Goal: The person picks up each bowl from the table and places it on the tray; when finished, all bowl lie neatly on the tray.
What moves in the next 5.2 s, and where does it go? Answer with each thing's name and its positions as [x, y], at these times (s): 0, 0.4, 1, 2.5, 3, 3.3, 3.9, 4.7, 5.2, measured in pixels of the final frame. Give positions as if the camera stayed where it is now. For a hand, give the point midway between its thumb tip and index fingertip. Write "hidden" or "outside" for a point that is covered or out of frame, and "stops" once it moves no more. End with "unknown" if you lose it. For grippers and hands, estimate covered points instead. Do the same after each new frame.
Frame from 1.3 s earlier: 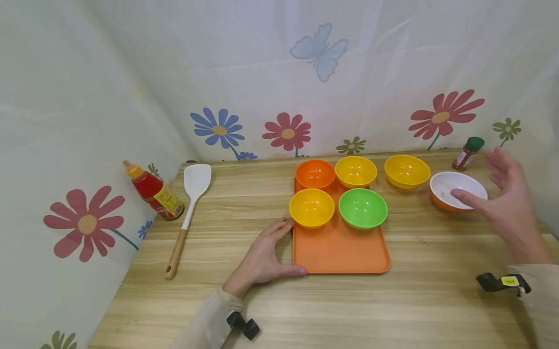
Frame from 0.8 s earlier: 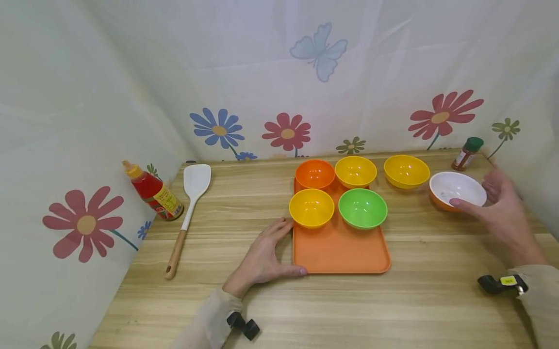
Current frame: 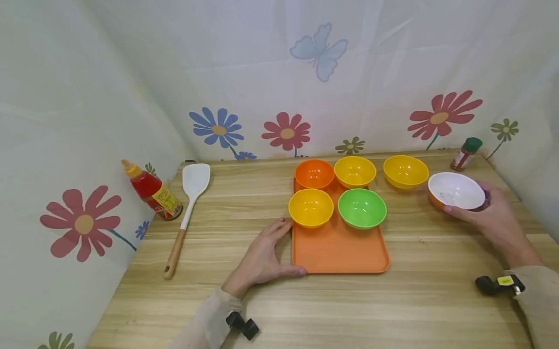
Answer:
white bowl with orange outside: [456, 192] [458, 192] [457, 182] [349, 217] [327, 232] [320, 243] [317, 249] stops
right hand: [451, 192] [454, 190] [447, 182] [346, 218] [326, 231] [320, 242] [316, 247] [318, 243] [330, 226]

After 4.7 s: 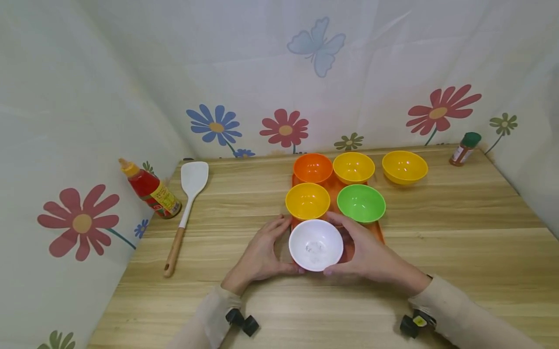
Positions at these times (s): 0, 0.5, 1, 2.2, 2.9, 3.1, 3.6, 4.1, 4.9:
right hand: [318, 239] [329, 223] [370, 180] [412, 148] [407, 161] [404, 164] [403, 166] [400, 166] [404, 157]

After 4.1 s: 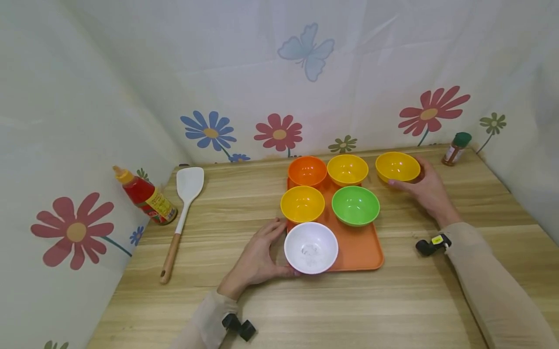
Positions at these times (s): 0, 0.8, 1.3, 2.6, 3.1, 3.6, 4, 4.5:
yellow plastic bowl: [397, 168] [400, 159] [400, 142] [393, 188] [381, 230] [370, 245] stops
right hand: [393, 167] [397, 158] [396, 143] [390, 191] [376, 228] [368, 242] stops

